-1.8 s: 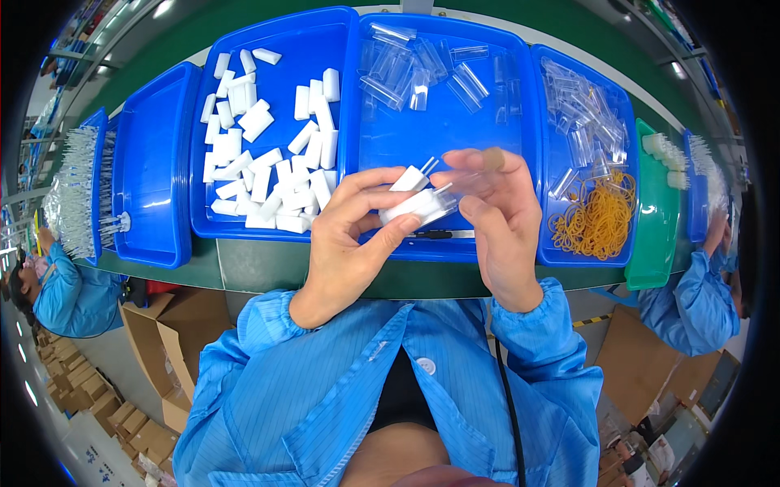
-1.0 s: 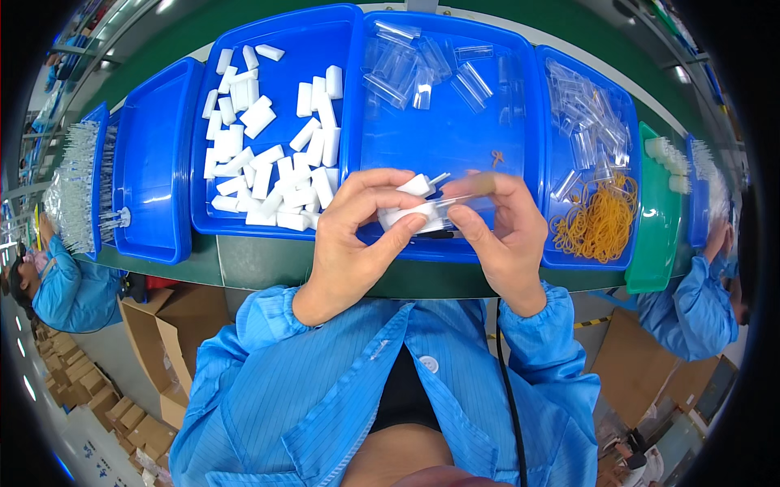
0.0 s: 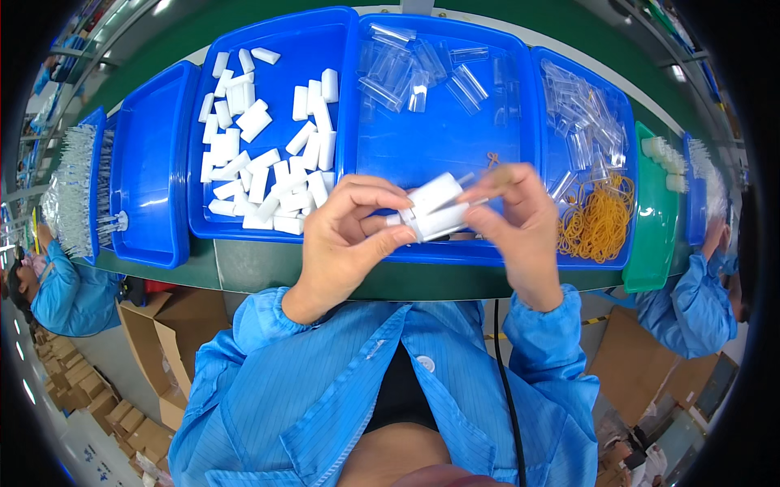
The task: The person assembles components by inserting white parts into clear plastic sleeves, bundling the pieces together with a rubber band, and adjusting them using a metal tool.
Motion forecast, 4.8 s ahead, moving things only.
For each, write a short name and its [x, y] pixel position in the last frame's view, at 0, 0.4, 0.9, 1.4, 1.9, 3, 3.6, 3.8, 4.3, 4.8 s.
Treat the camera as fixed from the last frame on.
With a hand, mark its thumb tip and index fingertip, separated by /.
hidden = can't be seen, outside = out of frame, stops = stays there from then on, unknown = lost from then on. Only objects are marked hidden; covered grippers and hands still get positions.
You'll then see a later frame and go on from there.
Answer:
bundle of white parts on a pin base: [433, 208] [424, 219] [385, 203] [380, 199] [409, 204] [416, 210] [410, 201] [423, 202] [411, 206] [388, 207]
clear plastic sleeve: [448, 217] [431, 232] hidden hidden hidden hidden hidden hidden hidden hidden
clear plastic sleeve: hidden hidden hidden [416, 111] [463, 178] [456, 207] [452, 195] [449, 192] [416, 202] hidden
left hand: [406, 228]/[402, 195] [401, 224]/[407, 194] [376, 220]/[375, 195] [377, 222]/[374, 191] [403, 221]/[406, 196] [421, 221]/[418, 203] [412, 217]/[412, 188] [399, 217]/[402, 185] [391, 227]/[389, 192] [380, 226]/[384, 199]
right hand: [467, 209]/[481, 180] [442, 238]/[466, 197] [415, 158]/[425, 135] [407, 121]/[409, 102] [479, 136]/[472, 147] [437, 190]/[453, 189] [447, 193]/[452, 176] [469, 181]/[474, 166] [438, 223]/[453, 193] [435, 115]/[433, 109]

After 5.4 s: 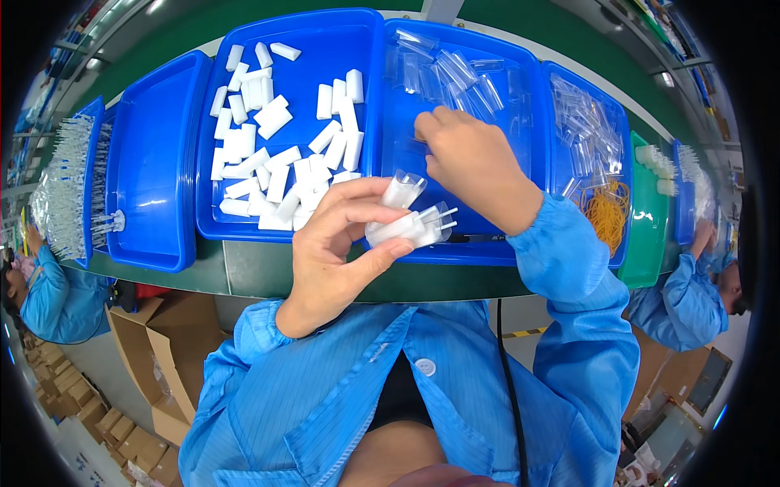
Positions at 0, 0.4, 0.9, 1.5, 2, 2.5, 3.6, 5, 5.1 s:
bundle of white parts on a pin base: [408, 215] [409, 202] [416, 205] [429, 210] [445, 215] [450, 216] [456, 241] [342, 178] [374, 186]
clear plastic sleeve: hidden [493, 147] [455, 194] [467, 203] [463, 212] [465, 226] hidden hidden hidden
yellow rubber band: [509, 163] [509, 163] [509, 163] [509, 163] [509, 163] [509, 163] [509, 163] [462, 181] [479, 202]
left hand: [404, 245]/[403, 214] [408, 226]/[406, 197] [415, 224]/[412, 199] [426, 229]/[428, 198] [421, 241]/[428, 203] [428, 236]/[419, 174] [483, 264]/[482, 230] [412, 178]/[390, 161] [432, 188]/[412, 167]
right hand: [438, 149]/[432, 129] [497, 142]/[507, 113] [453, 197]/[470, 168] [472, 197]/[495, 173] [488, 186]/[498, 172] [473, 215]/[486, 194] [447, 265]/[464, 218] [505, 192]/[504, 187] [500, 198]/[502, 192]

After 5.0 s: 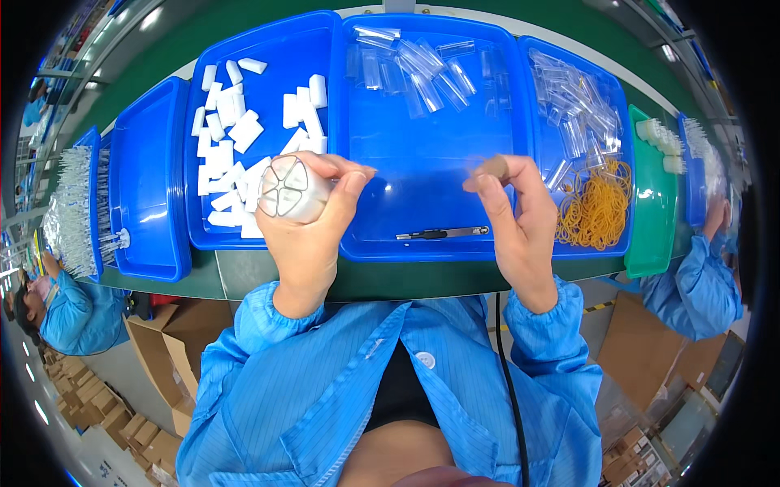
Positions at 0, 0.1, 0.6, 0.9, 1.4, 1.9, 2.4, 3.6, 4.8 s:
bundle of white parts on a pin base: [292, 190] [327, 193] [369, 203] [364, 195] [365, 211] [315, 216] [318, 198] [444, 244] [385, 225]
yellow rubber band: [420, 178] [445, 197] [433, 208] [436, 211] [413, 238] [370, 228] [400, 237] [418, 263] [382, 234]
left hand: [363, 181]/[337, 167] [387, 189]/[364, 169] [430, 218]/[407, 195] [411, 200]/[392, 187] [411, 227]/[393, 209] [357, 232]/[343, 212] [366, 232]/[348, 214] [489, 259]/[463, 193] [418, 245]/[400, 215]
right hand: [471, 184]/[471, 179] [465, 191]/[469, 185] [453, 210]/[461, 199] [485, 201]/[479, 198] [435, 217]/[436, 165] [432, 223]/[411, 206] [347, 294]/[427, 144] [505, 297]/[486, 141] [472, 238]/[468, 218]

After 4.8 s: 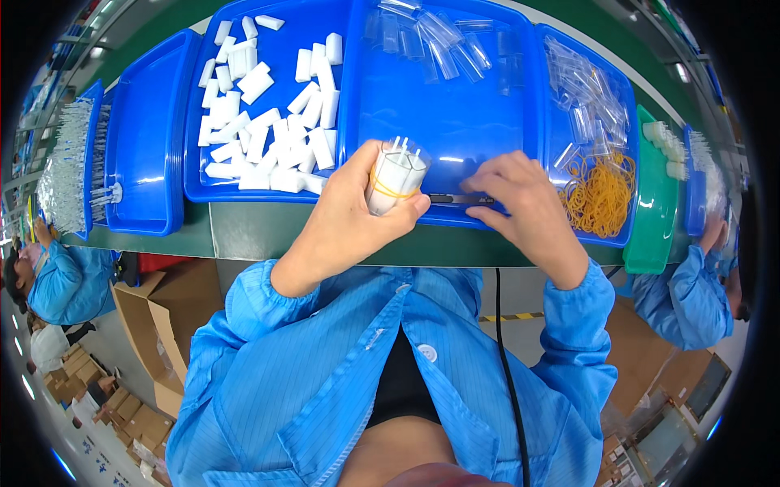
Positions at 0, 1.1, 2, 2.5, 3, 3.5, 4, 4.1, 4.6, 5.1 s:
bundle of white parts on a pin base: [395, 180] [434, 204] [428, 206] [429, 206] [431, 192] [429, 201] [435, 191] [432, 196] [433, 205] [404, 172]
yellow rubber band: [390, 190] [421, 210] [413, 216] [412, 216] [426, 198] [424, 206] [429, 194] [427, 204] [427, 209] [404, 162]
metal tweezers with black grip: [456, 198] [535, 185] [529, 179] [516, 180] [555, 172] [523, 184] [538, 170] [539, 173] [518, 182] [474, 168]
left hand: [428, 203]/[410, 173] [439, 219]/[432, 187] [455, 237]/[441, 212] [461, 240]/[449, 221] [453, 227]/[439, 168] [456, 230]/[442, 184] [458, 221]/[444, 153] [456, 229]/[449, 159] [452, 235]/[442, 191] [387, 136]/[433, 142]
right hand: [479, 207]/[477, 186] [518, 173]/[527, 168] [518, 166]/[522, 158] [499, 170]/[506, 159] [562, 158]/[555, 154] [528, 171]/[529, 163] [547, 158]/[541, 153] [549, 160]/[543, 155] [515, 170]/[515, 166] [484, 171]/[488, 160]

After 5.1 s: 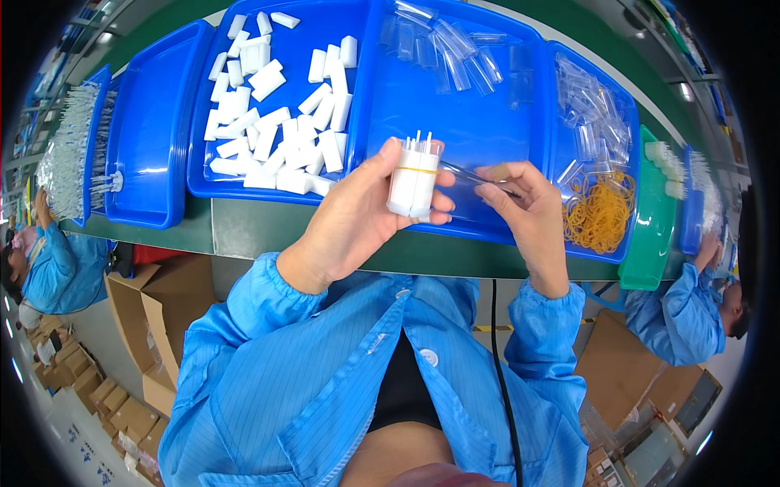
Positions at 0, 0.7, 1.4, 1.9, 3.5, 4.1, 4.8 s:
bundle of white parts on a pin base: [413, 180] [452, 218] [453, 220] [448, 210] [655, 149] [661, 152] hidden
yellow rubber band: [414, 170] [453, 209] [453, 210] [449, 203] hidden hidden hidden
metal tweezers with black grip: [480, 180] [416, 204] hidden hidden hidden hidden hidden
left hand: [400, 144]/[443, 152] [438, 267]/[442, 154] [437, 270]/[441, 158] [432, 256]/[442, 171] [405, 179]/[412, 162] [398, 189]/[406, 172] [165, 156]/[160, 146]
right hand: [490, 183]/[494, 173] [451, 253]/[481, 175] [454, 257]/[487, 180] [455, 245]/[485, 175] [654, 151]/[668, 149] [662, 148]/[674, 136] [491, 108]/[502, 101]

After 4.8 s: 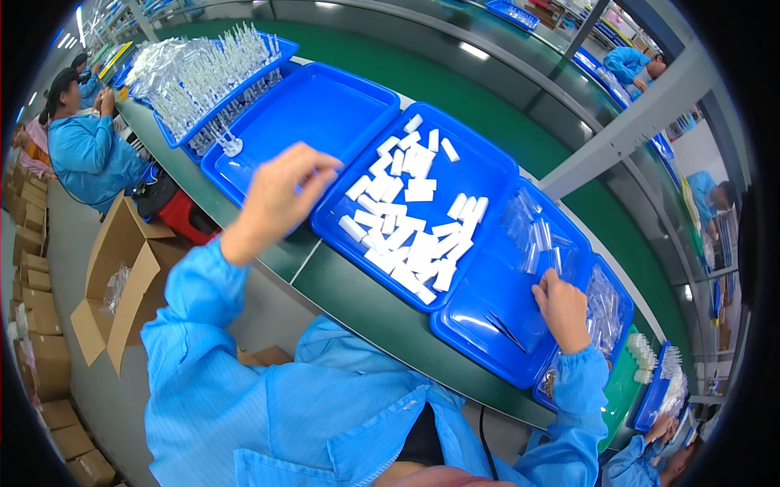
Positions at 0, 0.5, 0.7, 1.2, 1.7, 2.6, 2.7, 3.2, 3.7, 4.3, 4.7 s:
round base with white pins: [227, 141] [258, 148] [273, 152] [312, 172] [467, 285] [495, 316] [495, 320] [490, 316] [481, 312] [442, 280] [423, 260]
white wedge-shaped part: hidden hidden hidden hidden [506, 276] [516, 323] [522, 323] [516, 311] [517, 309] [452, 282] [428, 259]
left hand: [330, 176]/[333, 166] [238, 138]/[238, 133] [267, 165]/[272, 155] [318, 201]/[321, 178] [445, 314]/[463, 298] [466, 333]/[481, 320] [465, 336]/[480, 323] [462, 330]/[471, 315] [453, 325]/[462, 308] [421, 298]/[425, 282] [407, 275]/[412, 261]
right hand: [539, 287]/[549, 285] [511, 246]/[518, 242] [484, 173]/[487, 168] [463, 172]/[461, 154] [513, 263]/[506, 251] [524, 322]/[525, 300] [527, 322]/[528, 299] [532, 313]/[534, 300] [533, 310]/[534, 298] [492, 279]/[491, 268] [467, 219]/[465, 203]

